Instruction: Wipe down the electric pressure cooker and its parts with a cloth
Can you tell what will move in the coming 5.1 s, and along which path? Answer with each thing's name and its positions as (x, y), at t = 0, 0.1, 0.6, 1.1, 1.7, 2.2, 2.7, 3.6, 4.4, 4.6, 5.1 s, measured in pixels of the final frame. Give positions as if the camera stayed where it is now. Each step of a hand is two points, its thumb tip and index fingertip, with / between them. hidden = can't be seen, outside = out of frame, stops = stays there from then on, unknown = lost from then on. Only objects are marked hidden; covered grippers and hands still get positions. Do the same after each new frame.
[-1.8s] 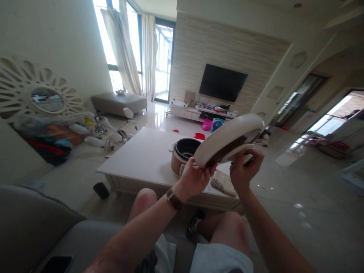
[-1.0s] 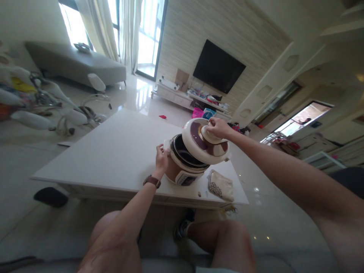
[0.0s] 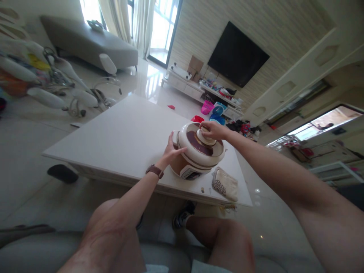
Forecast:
cream and maroon cooker lid: (201, 144) (201, 145) (200, 146) (200, 145) (201, 145) (200, 145) (201, 145) (201, 146) (200, 140) (199, 138) (199, 134)
electric pressure cooker body: (192, 161) (192, 161) (193, 162) (193, 162) (193, 163) (193, 163) (194, 164) (194, 164) (194, 157) (194, 155) (194, 151)
left hand: (187, 148)/(173, 131) (188, 149)/(173, 132) (189, 150)/(173, 131) (187, 149)/(174, 131) (188, 149)/(172, 131) (188, 147)/(173, 130) (188, 146)/(173, 130) (187, 143)/(174, 129) (189, 144)/(178, 132) (189, 145)/(179, 132) (190, 147)/(183, 134)
right hand: (203, 134)/(199, 131) (202, 135)/(199, 132) (200, 132)/(200, 130) (200, 131)/(200, 129) (201, 131)/(200, 129) (201, 134)/(199, 131) (202, 137)/(199, 133) (202, 137)/(198, 131) (202, 131)/(198, 126) (201, 130)/(198, 124) (201, 126)/(198, 120)

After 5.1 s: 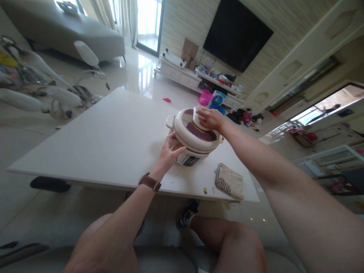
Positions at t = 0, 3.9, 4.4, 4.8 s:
folded beige printed cloth: (229, 182) hidden (184, 121) (192, 125)
right hand: (199, 120)/(195, 113) (212, 161)/(212, 159) (212, 159)/(209, 159) (210, 159)/(207, 159)

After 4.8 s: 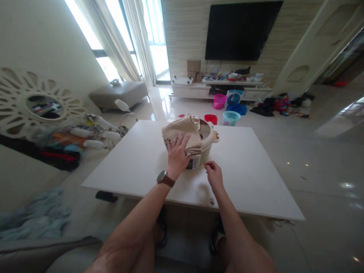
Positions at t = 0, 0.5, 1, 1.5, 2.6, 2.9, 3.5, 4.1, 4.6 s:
folded beige printed cloth: (182, 135) (171, 122) (186, 135) (168, 127) (163, 152) (165, 153) (169, 156) (172, 135) (174, 130)
left hand: (187, 151)/(189, 135) (177, 123)/(177, 123) (194, 155)/(195, 138) (174, 130)/(172, 124) (168, 152)/(169, 148) unknown
right hand: (205, 165)/(205, 165) (211, 165)/(209, 166) (211, 163)/(208, 164) (215, 163)/(212, 165) (205, 159)/(205, 159) (203, 160)/(204, 160) (204, 157)/(207, 152) stops

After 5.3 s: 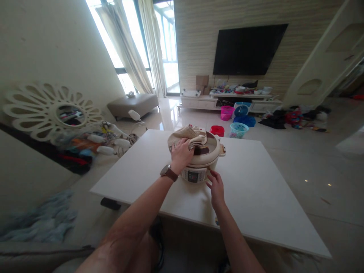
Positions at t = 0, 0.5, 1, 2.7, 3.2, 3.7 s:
folded beige printed cloth: (188, 140) (200, 124) (204, 141) (159, 143) (171, 160) hidden
left hand: (193, 146)/(194, 142) (202, 133)/(203, 129) (205, 154)/(215, 145) (165, 146)/(165, 142) (178, 161)/(176, 156) unknown
right hand: (210, 175)/(210, 171) (219, 178)/(218, 173) (224, 178)/(222, 174) (222, 178)/(220, 173) (218, 177)/(218, 173) (210, 172)/(212, 168)

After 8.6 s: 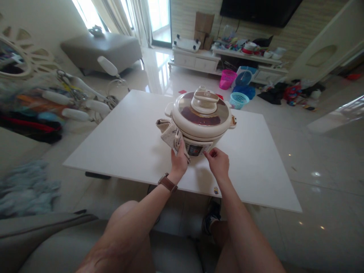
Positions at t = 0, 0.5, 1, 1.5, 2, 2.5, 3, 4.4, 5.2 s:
right hand: (205, 151)/(209, 158) (204, 151)/(208, 157) (204, 152)/(207, 157) (203, 155)/(206, 159) (202, 154)/(204, 159) (198, 155)/(200, 159) (198, 155)/(200, 159) (200, 150)/(200, 156) (197, 153)/(198, 157)

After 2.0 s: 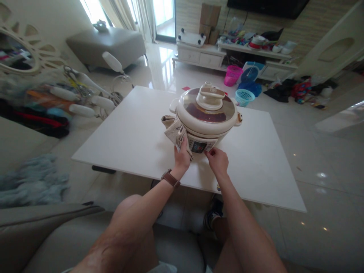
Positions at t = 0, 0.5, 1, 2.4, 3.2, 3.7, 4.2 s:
folded beige printed cloth: (176, 132) (176, 132) (176, 132) (175, 132) (175, 132) (188, 123) (203, 113)
right hand: (205, 151)/(208, 156) (201, 152)/(203, 156) (201, 152)/(204, 156) (203, 147)/(204, 153) (200, 149)/(201, 154) (211, 144)/(213, 149) (220, 145)/(220, 150)

